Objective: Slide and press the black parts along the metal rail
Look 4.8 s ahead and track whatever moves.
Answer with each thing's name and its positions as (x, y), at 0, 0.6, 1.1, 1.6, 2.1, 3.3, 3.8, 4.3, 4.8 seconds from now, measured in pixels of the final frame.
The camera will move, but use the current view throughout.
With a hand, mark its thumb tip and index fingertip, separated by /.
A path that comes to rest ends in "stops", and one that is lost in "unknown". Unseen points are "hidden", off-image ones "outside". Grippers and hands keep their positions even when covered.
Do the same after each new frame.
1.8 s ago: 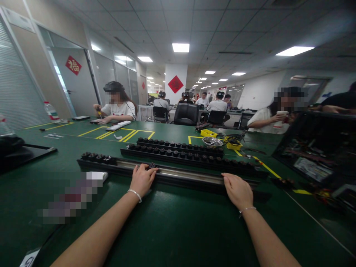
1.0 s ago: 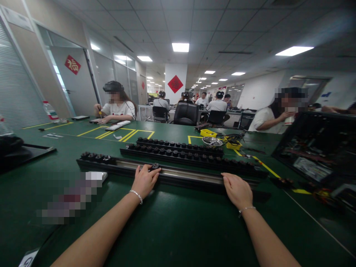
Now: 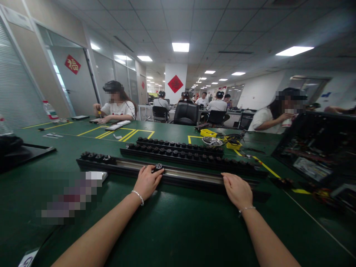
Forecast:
black roller part: (157, 168) (158, 168) (161, 168) (162, 168) (163, 169) (167, 170) (169, 170) (171, 171) (172, 170)
left hand: (160, 175)/(163, 169) (160, 176)/(164, 169) (163, 177)/(166, 170) (164, 178)/(168, 170) (165, 179)/(168, 170) (167, 181)/(171, 172) (167, 182)/(172, 173) (164, 182)/(169, 172) (165, 185)/(170, 174)
right hand: (226, 177)/(221, 175) (225, 177)/(221, 175) (225, 177)/(221, 175) (226, 177)/(221, 175) (225, 177)/(221, 175) (225, 177)/(221, 175) (225, 177)/(221, 175) (219, 177)/(216, 174) (188, 177)/(188, 170)

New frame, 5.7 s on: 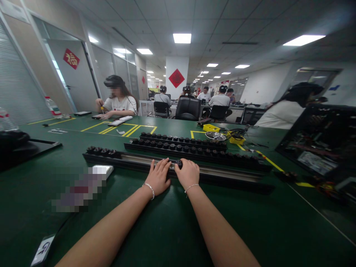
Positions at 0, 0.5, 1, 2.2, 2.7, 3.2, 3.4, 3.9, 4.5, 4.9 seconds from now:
black roller part: (180, 164) (181, 164) (184, 165) (190, 166) (191, 166) (193, 166) (193, 166) (195, 166) (197, 166) (200, 166)
right hand: (178, 164)/(179, 162) (179, 164)/(181, 163) (182, 165)/(183, 163) (188, 166)/(190, 162) (189, 167)/(190, 165) (191, 168)/(191, 165) (191, 168)/(191, 165) (193, 168)/(193, 166) (193, 167)/(196, 166) (196, 167)/(201, 162)

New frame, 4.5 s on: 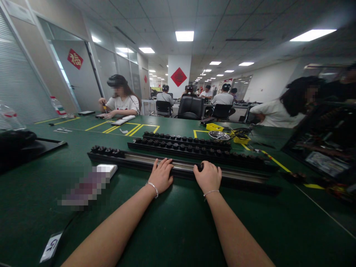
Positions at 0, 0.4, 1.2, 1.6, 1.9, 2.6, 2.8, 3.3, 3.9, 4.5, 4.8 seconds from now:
black roller part: (201, 166) (204, 166) (207, 168) (208, 168) (210, 167) (214, 168) (215, 168) (218, 169) (220, 169) (225, 170) (225, 171)
right hand: (197, 166)/(200, 166) (200, 167)/(205, 162) (204, 168)/(207, 169) (205, 168)/(208, 168) (207, 168)/(209, 165) (211, 169)/(213, 168) (212, 169)/(214, 168) (214, 170)/(216, 169) (217, 170)/(219, 167) (222, 171)/(223, 169) (221, 171)/(223, 169)

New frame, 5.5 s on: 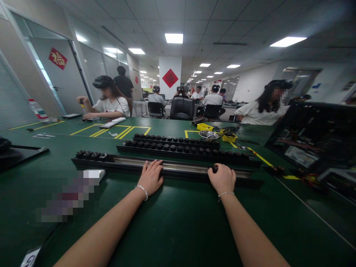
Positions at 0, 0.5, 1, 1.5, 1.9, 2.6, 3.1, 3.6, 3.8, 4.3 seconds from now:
black roller part: (215, 169) (216, 169) (220, 169) (224, 169) (226, 169) (230, 170) (233, 170) (236, 171) (237, 170) (239, 171)
right hand: (212, 169)/(213, 167) (213, 169)/(214, 167) (217, 169)/(219, 168) (220, 170)/(222, 168) (222, 170)/(224, 168) (226, 170)/(228, 168) (228, 171)/(231, 169) (231, 171)/(234, 169) (232, 171)/(235, 169) (234, 171)/(237, 170)

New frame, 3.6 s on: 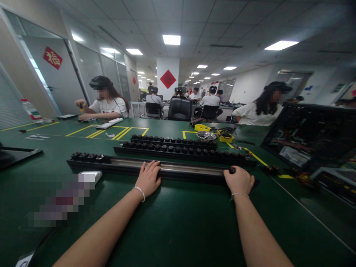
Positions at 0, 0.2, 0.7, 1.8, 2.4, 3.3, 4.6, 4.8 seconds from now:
black roller part: (233, 171) (233, 171) (235, 171) (243, 172) (247, 173) (253, 173) (266, 174) (262, 172)
right hand: (228, 171)/(231, 169) (229, 171)/(232, 169) (230, 171)/(234, 170) (238, 171)/(242, 170) (241, 171)/(245, 170) (245, 172)/(249, 171) (257, 171)/(263, 173) (253, 170)/(260, 171)

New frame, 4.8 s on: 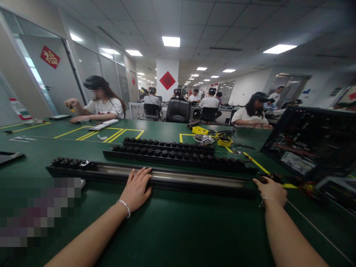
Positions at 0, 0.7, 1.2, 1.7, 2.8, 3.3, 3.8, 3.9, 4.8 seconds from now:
black roller part: (263, 180) (274, 176) hidden hidden hidden hidden hidden hidden hidden
black roller part: (90, 165) (90, 165) (90, 165) (88, 165) (96, 165) (97, 165) (100, 166) (100, 166) (104, 166)
left hand: (148, 187)/(153, 179) (130, 170)/(126, 159) (99, 168)/(89, 161) (98, 169)/(94, 164) (104, 169)/(101, 163) (104, 168)/(105, 164) (106, 168)/(109, 164) (106, 168)/(109, 164) (109, 169)/(114, 165)
right hand: (253, 178)/(261, 179) (266, 172)/(274, 172) (233, 170)/(231, 173) (220, 177)/(216, 174) stops

